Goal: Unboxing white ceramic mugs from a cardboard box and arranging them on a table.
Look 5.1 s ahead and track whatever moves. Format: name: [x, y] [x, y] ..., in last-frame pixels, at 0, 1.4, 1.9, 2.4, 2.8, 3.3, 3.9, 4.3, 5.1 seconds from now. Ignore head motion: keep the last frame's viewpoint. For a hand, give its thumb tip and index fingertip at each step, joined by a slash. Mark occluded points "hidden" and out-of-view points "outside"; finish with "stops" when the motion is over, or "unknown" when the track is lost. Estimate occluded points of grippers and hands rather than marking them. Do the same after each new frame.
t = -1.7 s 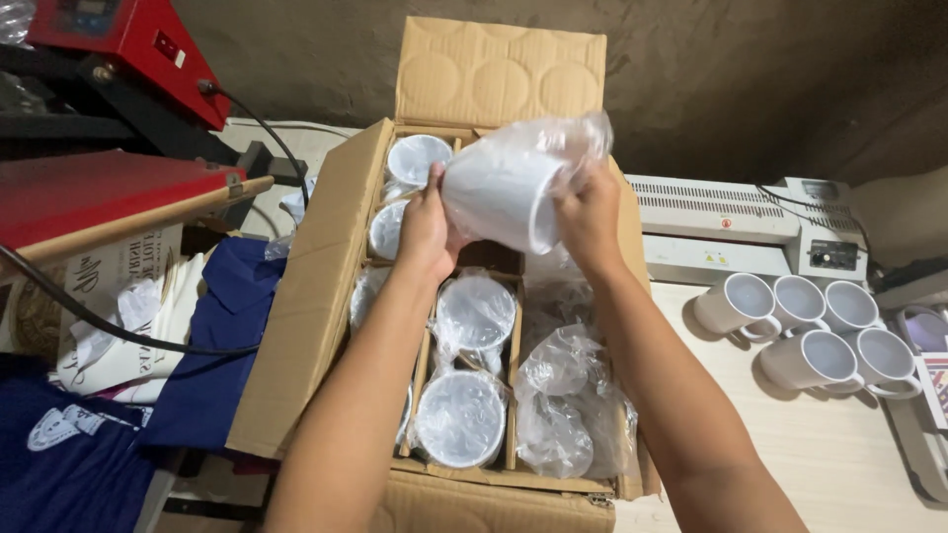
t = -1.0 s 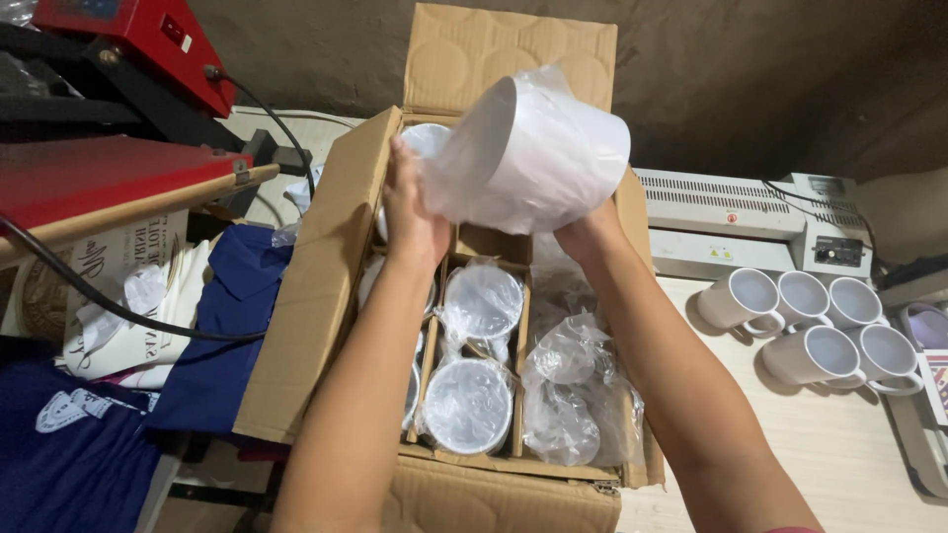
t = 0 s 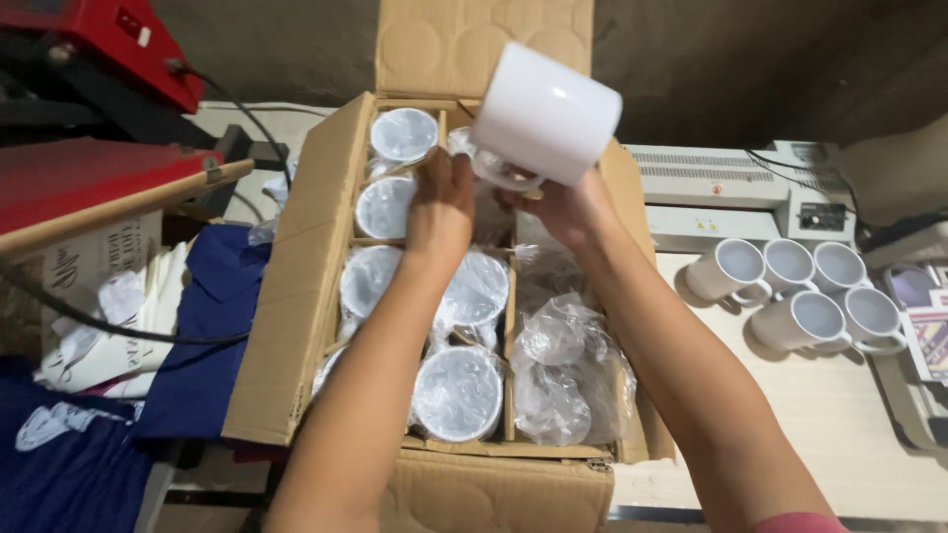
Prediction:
white ceramic mug: [545, 116] [811, 282] [765, 333] [759, 329] [748, 324] stops
white ceramic mug: [472, 290] [472, 290] [472, 290] [472, 290] [472, 290] [472, 290] [456, 315] [457, 290] [433, 200]
clear plastic bag: [471, 155] [428, 236] stops
clear plastic bag: [470, 296] [470, 296] [470, 296] [470, 296] [470, 296] [470, 296] [448, 298] [442, 276] [425, 202]
left hand: [460, 185]/[457, 167] [807, 272]/[782, 260] [738, 329]/[730, 329] [739, 322]/[725, 323] [797, 299]/[787, 295] [505, 231]/[493, 233] [421, 275]/[426, 272] [424, 244]/[419, 237] [355, 161]/[419, 155]
right hand: [556, 132]/[527, 134] [826, 280]/[818, 309] [789, 331]/[800, 343] [795, 330]/[800, 332] [815, 304]/[820, 303] [584, 239]/[587, 227] [456, 298]/[467, 267] [471, 245]/[466, 243] [473, 179]/[464, 172]

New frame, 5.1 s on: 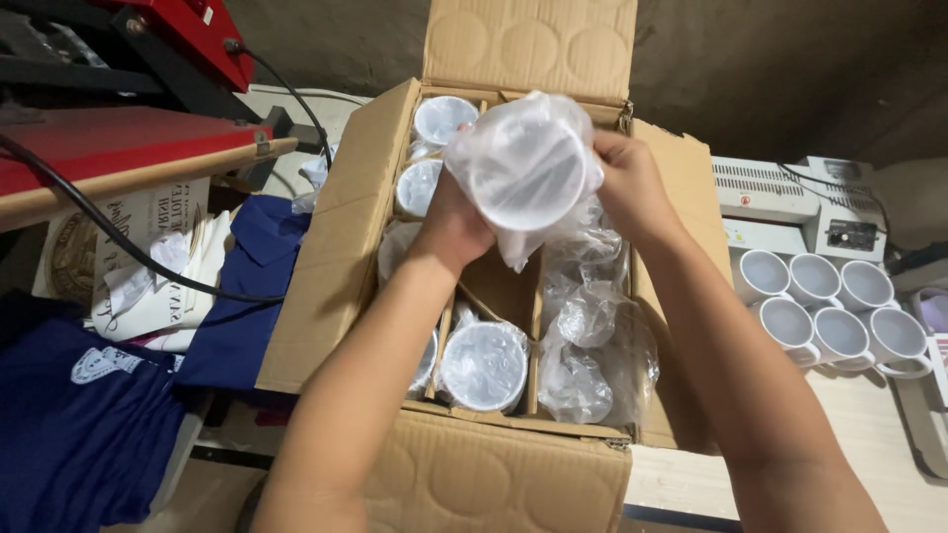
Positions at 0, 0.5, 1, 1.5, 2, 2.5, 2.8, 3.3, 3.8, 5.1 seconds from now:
white ceramic mug: [524, 170] [501, 158] [513, 173] [551, 156] [564, 136] [584, 140] [610, 135] [604, 161] [617, 169] [920, 380]
clear plastic bag: [521, 170] [516, 161] [509, 180] [515, 173] [530, 161] [514, 172] [519, 195] [491, 261] [480, 266] [480, 266]
left hand: [462, 129]/[516, 129] [432, 146]/[487, 138] [436, 149]/[485, 140] [434, 151]/[463, 150] [521, 169]/[504, 132] [472, 158]/[472, 135] [510, 208]/[521, 200] [494, 287]/[498, 281] [521, 247]/[523, 231] [905, 412]/[919, 344]
right hand: [566, 153]/[556, 147] [550, 211]/[546, 207] [545, 175]/[548, 143] [594, 145]/[571, 135] [614, 134]/[588, 130] [625, 156]/[623, 132] [660, 149]/[658, 129] [651, 174]/[654, 154] [648, 183]/[660, 157] [924, 415]/[937, 345]

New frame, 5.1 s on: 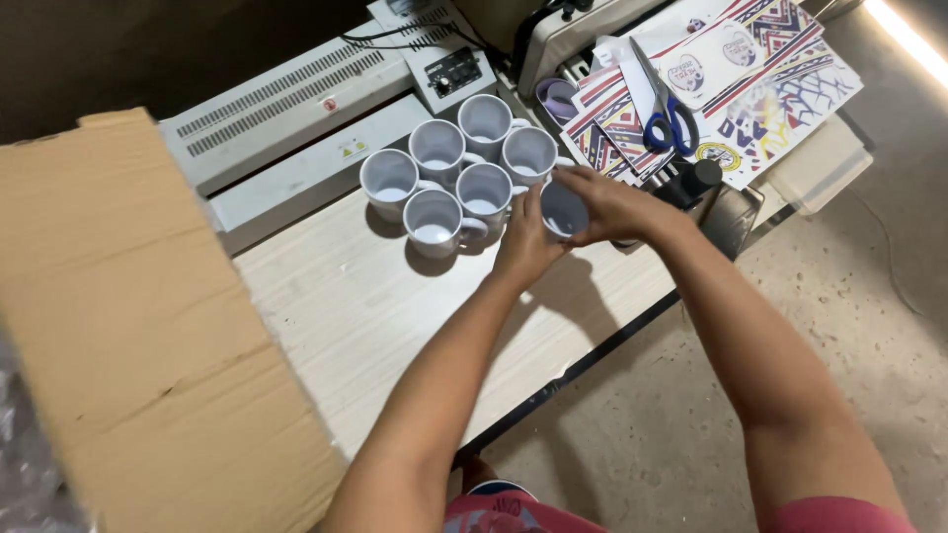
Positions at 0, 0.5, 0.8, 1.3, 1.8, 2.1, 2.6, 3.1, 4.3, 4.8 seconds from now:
left hand: [570, 247]/[539, 179] [561, 243]/[536, 185] [560, 242]/[536, 184] [539, 179]/[538, 151] outside outside outside outside outside outside
right hand: [571, 252]/[550, 171] [567, 245]/[552, 176] [568, 242]/[552, 173] [529, 179]/[490, 106] outside outside outside outside outside outside

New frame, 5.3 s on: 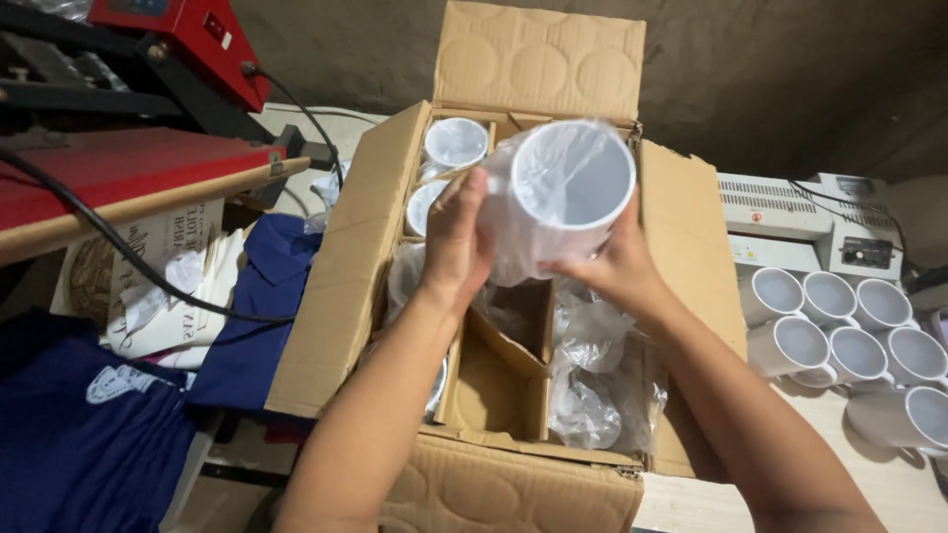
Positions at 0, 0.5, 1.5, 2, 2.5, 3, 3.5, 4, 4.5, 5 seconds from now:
white ceramic mug: [563, 190] [578, 205] [606, 242] [691, 222] [683, 230] [774, 254] [939, 339] [829, 405] [819, 400] [829, 397]
clear plastic bag: [541, 200] [518, 209] [542, 294] [520, 351] [504, 367] [475, 368] stops
left hand: [473, 175]/[495, 167] [479, 188]/[529, 172] [501, 269]/[491, 269] [483, 393]/[500, 384] [513, 412]/[510, 409] [735, 199]/[769, 242] [909, 383]/[890, 299] [803, 425]/[800, 420] [803, 412]/[798, 400] [813, 412]/[799, 406]
right hand: [547, 267]/[604, 159] [542, 275]/[564, 215] [680, 247]/[643, 189] [792, 217]/[710, 188] [778, 230]/[709, 210] [868, 295]/[842, 193] outside [870, 440]/[878, 367] [858, 432]/[868, 364] [862, 433]/[873, 364]

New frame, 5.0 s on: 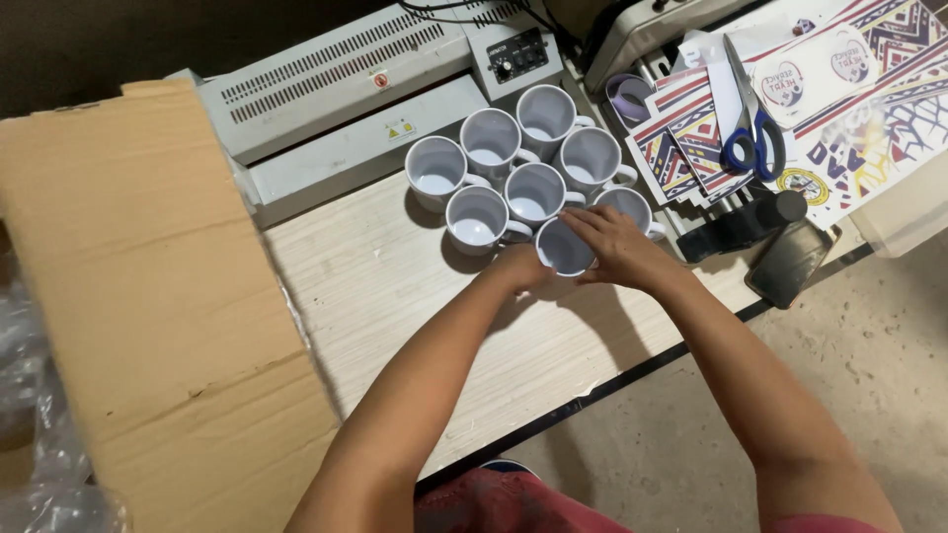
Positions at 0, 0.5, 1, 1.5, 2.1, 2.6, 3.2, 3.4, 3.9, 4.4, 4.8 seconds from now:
left hand: [554, 273]/[547, 268] [573, 280]/[577, 246] [8, 318]/outside outside outside outside outside outside outside outside outside
right hand: [581, 287]/[560, 213] [578, 280]/[565, 223] [287, 301]/[230, 217] outside outside outside outside outside outside outside outside

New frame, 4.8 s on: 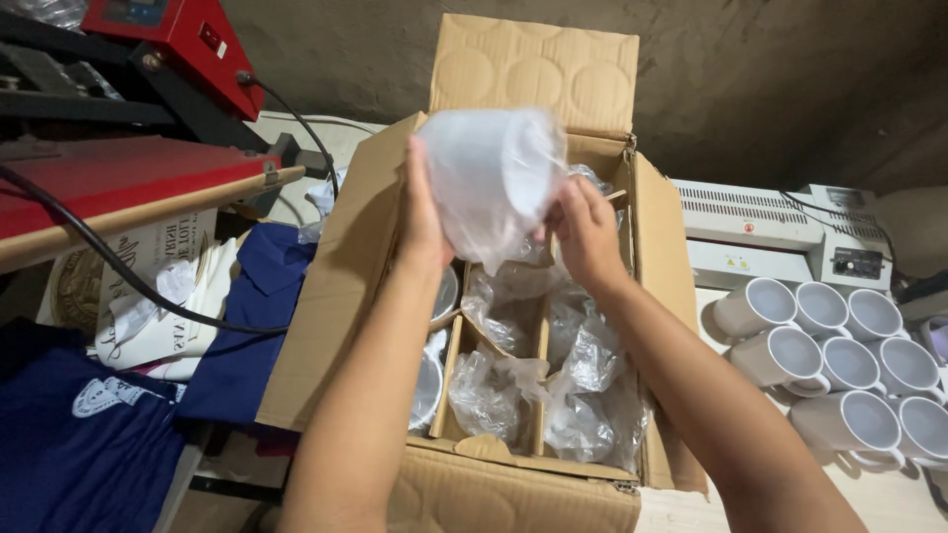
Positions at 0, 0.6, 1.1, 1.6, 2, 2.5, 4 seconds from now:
white ceramic mug: [486, 166] [535, 151] [597, 141] [597, 145] [584, 144] [567, 141] [803, 412]
clear plastic bag: [492, 190] [506, 171] [556, 150] [456, 94] [466, 133] [471, 150] hidden
left hand: [406, 140]/[457, 130] [455, 156]/[448, 134] [579, 206]/[525, 167] [469, 139]/[452, 122] [449, 174]/[449, 165] [528, 82]/[530, 83] [769, 433]/[797, 396]
right hand: [569, 192]/[549, 201] [602, 162]/[545, 156] [675, 150]/[602, 122] [681, 154]/[618, 126] [667, 146]/[601, 131] [642, 143]/[600, 127] [792, 443]/[836, 398]

